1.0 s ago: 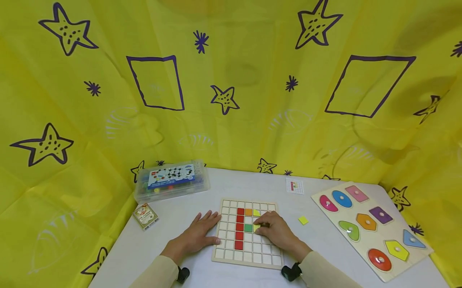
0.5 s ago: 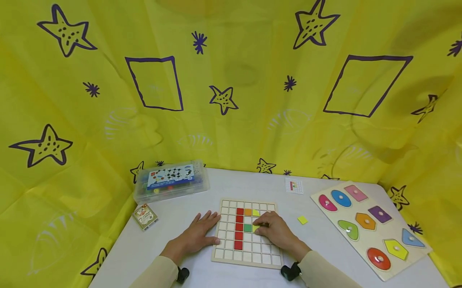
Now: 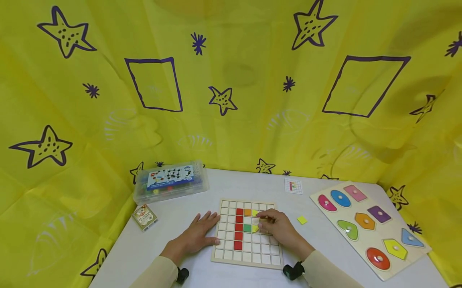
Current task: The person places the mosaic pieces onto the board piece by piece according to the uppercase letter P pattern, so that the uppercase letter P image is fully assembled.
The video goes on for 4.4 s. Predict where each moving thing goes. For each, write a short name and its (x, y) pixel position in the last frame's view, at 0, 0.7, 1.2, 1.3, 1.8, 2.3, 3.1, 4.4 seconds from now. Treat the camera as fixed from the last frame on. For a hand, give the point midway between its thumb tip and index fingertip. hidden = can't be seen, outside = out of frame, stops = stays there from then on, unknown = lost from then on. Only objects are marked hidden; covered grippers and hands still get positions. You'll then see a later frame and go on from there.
yellow square mosaic piece: (302, 220) (301, 221) (301, 221) (301, 220) (300, 221) (299, 214) (272, 213) (256, 220)
right hand: (260, 221) (300, 214) (309, 222) (308, 222) (307, 223) (306, 216) (279, 213) (261, 220)

